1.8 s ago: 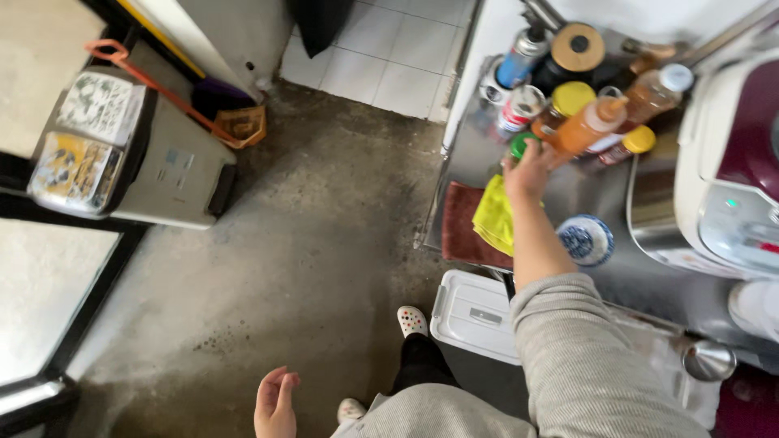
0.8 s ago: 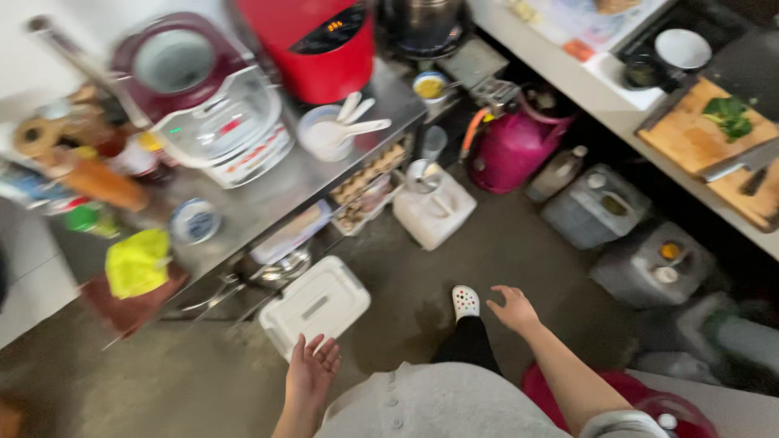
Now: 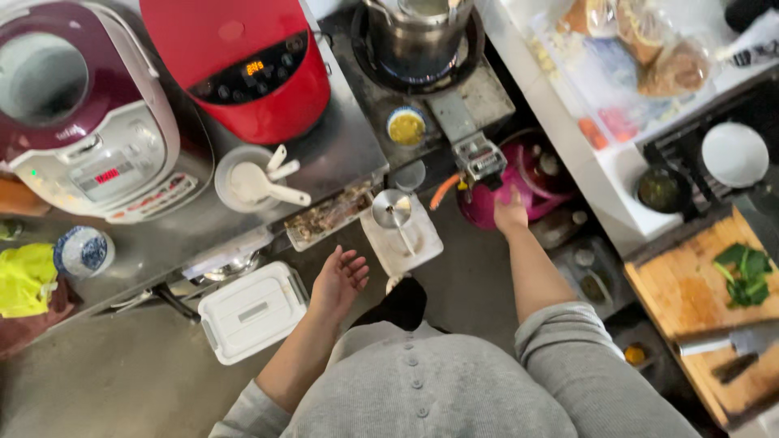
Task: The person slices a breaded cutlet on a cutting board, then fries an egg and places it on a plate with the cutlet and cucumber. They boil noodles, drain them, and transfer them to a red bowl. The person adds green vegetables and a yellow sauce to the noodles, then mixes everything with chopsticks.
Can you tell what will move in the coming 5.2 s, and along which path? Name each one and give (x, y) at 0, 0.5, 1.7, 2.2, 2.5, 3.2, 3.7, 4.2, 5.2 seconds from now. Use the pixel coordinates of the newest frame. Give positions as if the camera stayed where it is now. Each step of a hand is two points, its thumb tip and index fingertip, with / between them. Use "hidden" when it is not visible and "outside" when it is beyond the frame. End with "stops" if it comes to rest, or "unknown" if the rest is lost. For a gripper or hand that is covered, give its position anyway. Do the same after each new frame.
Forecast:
wire noodle strainer with wooden handle: (426, 7) (426, 7) (426, 7) (426, 6) outside outside outside outside outside
yellow boiled noodles: hidden (427, 11) (427, 11) (426, 9) outside outside outside outside outside
black gas stove knob: (493, 183) (490, 189) (488, 179) (494, 182) (494, 182) (494, 182) (490, 184) (489, 186) (493, 162)
left hand: (337, 248)/(352, 254) (353, 213)/(368, 219) (399, 174)/(412, 181) (381, 194)/(395, 196) (363, 229)/(377, 229) (491, 192)/(488, 214) (498, 177)/(498, 202) (500, 186)/(498, 201) (408, 164)/(409, 166)
right hand: (495, 196)/(501, 191) (492, 185)/(486, 189) (480, 190)/(502, 180) outside outside outside outside outside outside

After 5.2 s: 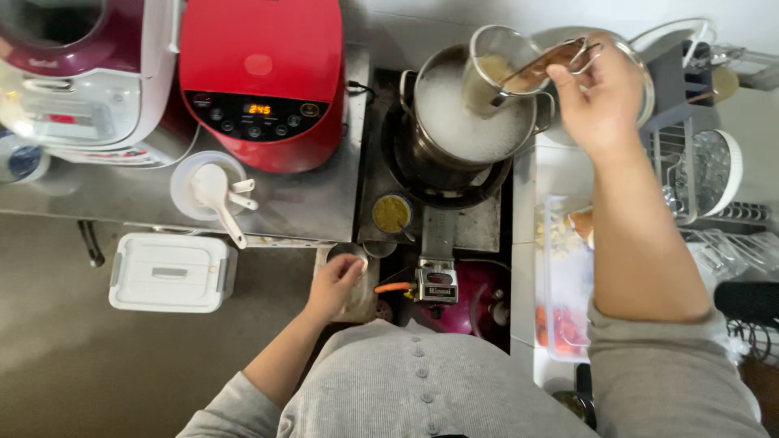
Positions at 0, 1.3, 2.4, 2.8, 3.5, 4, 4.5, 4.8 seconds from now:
wire noodle strainer with wooden handle: (502, 71) (509, 63) (530, 57) (501, 63) (511, 66) (497, 96) (502, 86) (500, 108)
yellow boiled noodles: (497, 75) (496, 83) (505, 78) (495, 77) (501, 84) (489, 106) (494, 94) (484, 121)
left hand: (362, 264)/(363, 264) (358, 257)/(362, 254) (349, 250)/(357, 245) (356, 255)/(359, 249) (354, 261)/(358, 257) (369, 269)/(371, 264) (365, 280)/(367, 274) (366, 307)/(371, 300)
right hand: (549, 75)/(566, 70) (564, 73)/(573, 66) (595, 72)/(611, 55) (547, 86)/(560, 73) (561, 86)/(577, 70) (538, 100)/(552, 82) (525, 133)/(529, 122) (535, 139)/(544, 122)

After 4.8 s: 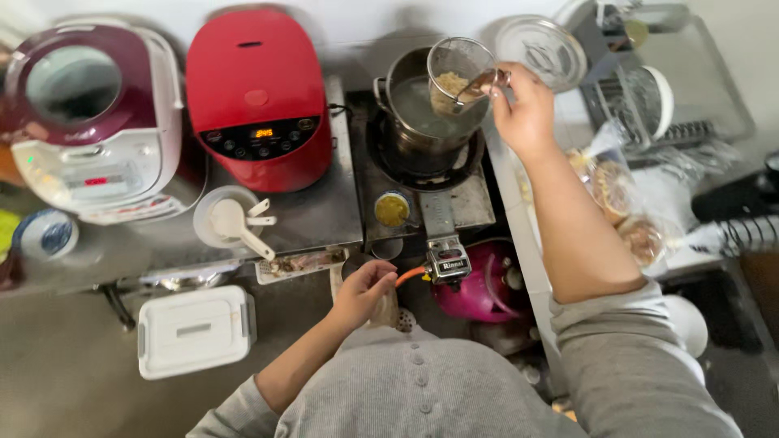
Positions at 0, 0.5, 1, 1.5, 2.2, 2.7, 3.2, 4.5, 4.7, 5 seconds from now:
wire noodle strainer with wooden handle: (459, 75) (733, 324) outside outside outside outside outside outside outside outside
yellow boiled noodles: (449, 89) (643, 276) outside outside outside outside outside outside outside outside
left hand: (392, 277)/(395, 272) (439, 301)/(443, 299) (552, 388)/(553, 386) outside outside outside outside outside outside outside
right hand: (493, 88)/(495, 71) outside outside outside outside outside outside outside outside outside

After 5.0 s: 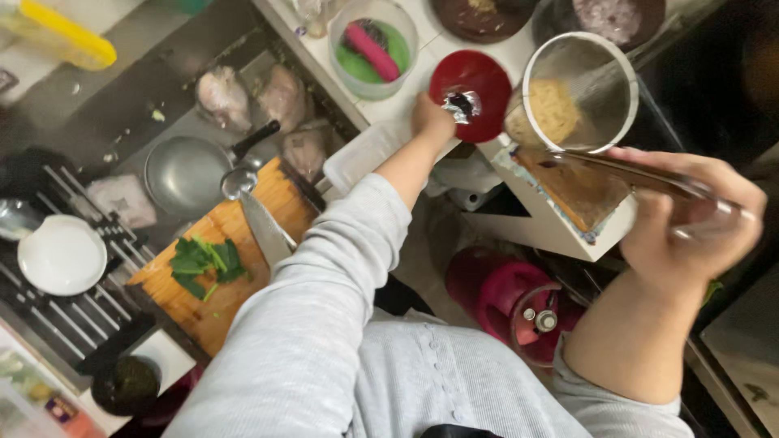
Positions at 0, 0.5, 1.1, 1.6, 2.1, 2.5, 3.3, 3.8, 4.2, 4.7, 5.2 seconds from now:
wire noodle strainer with wooden handle: (575, 97) (375, 214) (184, 347) (264, 252) (250, 243) (172, 315) outside outside stops
yellow boiled noodles: (544, 113) (375, 215) (200, 354) (250, 269) (261, 249) (234, 307) stops
red bowl: (470, 96) (300, 292) (213, 331) (226, 321) stops
left hand: (443, 107)/(434, 96) (318, 300)/(295, 289) (246, 337)/(230, 324) outside/(213, 430) outside outside outside outside (149, 393)/(233, 318) (355, 242)/(327, 207) (335, 280)/(339, 262)
right hand: (652, 182)/(678, 164) (404, 272)/(416, 244) (246, 356)/(239, 325) (338, 195)/(328, 196) (326, 186)/(315, 191) (244, 254)/(245, 250) outside outside (295, 370)/(273, 342) (473, 130)/(477, 119) (404, 147)/(418, 133)

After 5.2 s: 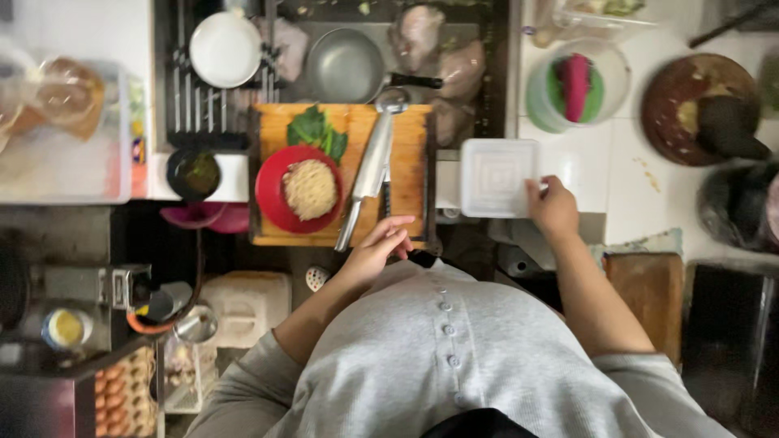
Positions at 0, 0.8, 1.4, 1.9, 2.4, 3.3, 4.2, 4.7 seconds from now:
left hand: (400, 233)/(411, 223) (237, 253)/(246, 275) (118, 365)/(144, 371) outside outside outside outside outside
right hand: (527, 183)/(546, 181) (419, 175)/(421, 177) (216, 279)/(208, 278) outside outside outside outside outside

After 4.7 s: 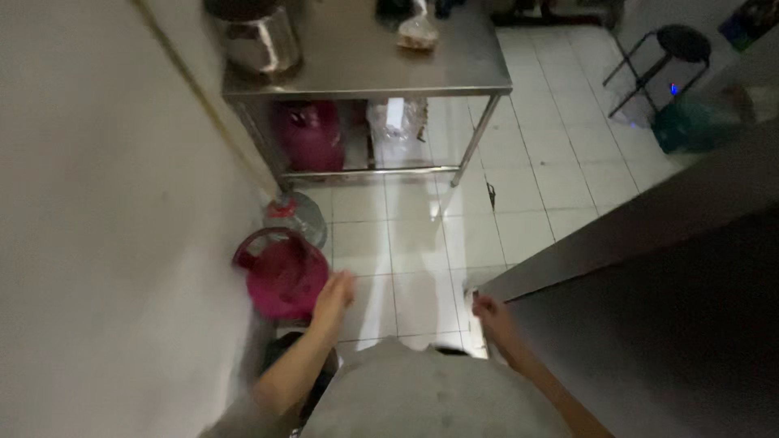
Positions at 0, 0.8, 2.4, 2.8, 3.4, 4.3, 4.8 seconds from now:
wooden chopstick: hidden hidden outside (387, 8) (396, 26) (383, 192) (368, 394)
wooden chopstick: hidden outside outside outside outside (392, 125) (359, 382)
left hand: (345, 275)/(351, 286) (456, 37)/(442, 27) outside (384, 10)/(380, 18) (393, 24)/(388, 33) (365, 91)/(340, 84) (385, 375)/(378, 381)
right hand: (477, 303)/(475, 299) (506, 118)/(506, 119) (436, 10)/(431, 4) outside outside (365, 107)/(356, 107) (353, 374)/(357, 385)

